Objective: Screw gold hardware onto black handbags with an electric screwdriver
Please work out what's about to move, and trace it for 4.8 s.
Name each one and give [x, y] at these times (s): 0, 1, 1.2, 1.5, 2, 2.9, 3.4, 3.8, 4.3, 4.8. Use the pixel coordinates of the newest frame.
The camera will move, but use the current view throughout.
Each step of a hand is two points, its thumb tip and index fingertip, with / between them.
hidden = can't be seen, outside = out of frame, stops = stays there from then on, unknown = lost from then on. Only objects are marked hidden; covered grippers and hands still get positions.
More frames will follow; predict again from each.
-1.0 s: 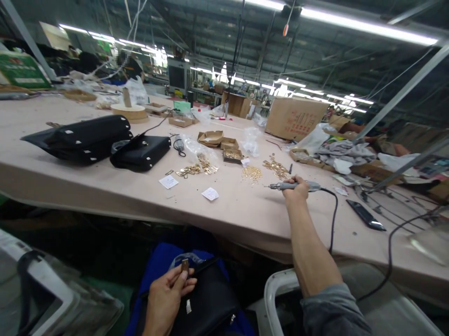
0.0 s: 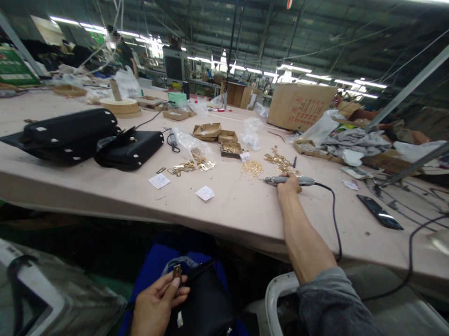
gray electric screwdriver: [291, 181] [292, 181] [292, 182] [292, 181] [292, 182] [294, 182] [268, 204] [222, 242] [199, 255] [200, 256]
black handbag: [202, 304] [202, 306] [202, 306] [202, 306] [202, 306] [201, 306] [190, 321] [188, 322] [182, 327] [180, 328]
left hand: [185, 278]/[179, 272] [184, 278]/[180, 272] [184, 278]/[180, 272] [184, 278]/[180, 272] [184, 278]/[180, 272] [183, 277]/[180, 272] [182, 273]/[182, 266] [176, 281]/[181, 270] stops

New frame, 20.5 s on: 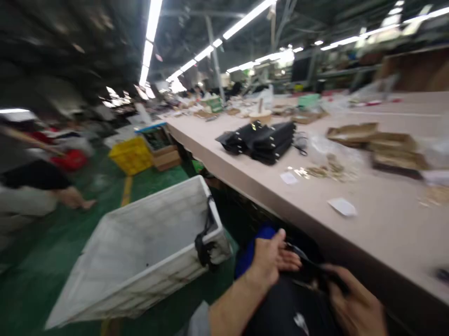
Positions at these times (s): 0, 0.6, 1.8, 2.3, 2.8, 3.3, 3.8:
black handbag: [298, 303] [312, 310] hidden hidden hidden [311, 315] [302, 312]
gold metal clasp plate: hidden hidden hidden outside outside [320, 270] [302, 280]
left hand: [292, 236]/[295, 249] [307, 254]/[299, 249] unknown
right hand: [325, 267]/[319, 263] [337, 280]/[328, 273] outside outside outside [323, 273]/[323, 262] [304, 273]/[301, 273]

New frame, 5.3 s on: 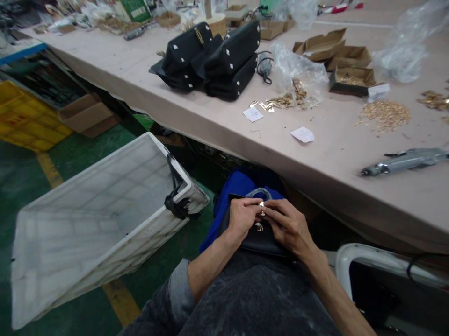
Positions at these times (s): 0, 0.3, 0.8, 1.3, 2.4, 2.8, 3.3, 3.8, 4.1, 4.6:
black handbag: [261, 235] [263, 235] [266, 236] [269, 238] [272, 240] [271, 240] [271, 241] [273, 241] [275, 241] [270, 238]
gold metal clasp plate: [262, 207] [264, 203] [267, 202] [267, 202] [272, 206] [270, 205] [268, 204] [271, 203] [273, 204] [268, 202]
left hand: [264, 207]/[264, 201] [266, 204]/[269, 205] [266, 204]/[268, 209] [268, 205]/[270, 209] [271, 204]/[270, 219] [268, 203]/[267, 218] [268, 204]/[267, 218] [272, 207]/[271, 210] [273, 209]/[275, 203] [267, 211]/[267, 205]
right hand: [269, 216]/[258, 210] [271, 204]/[266, 206] [271, 201]/[267, 201] [272, 199]/[270, 200] [273, 205]/[272, 202] [271, 202]/[271, 203] [271, 202]/[268, 204] [275, 199]/[272, 201] [281, 199]/[275, 201] [275, 199]/[270, 202]

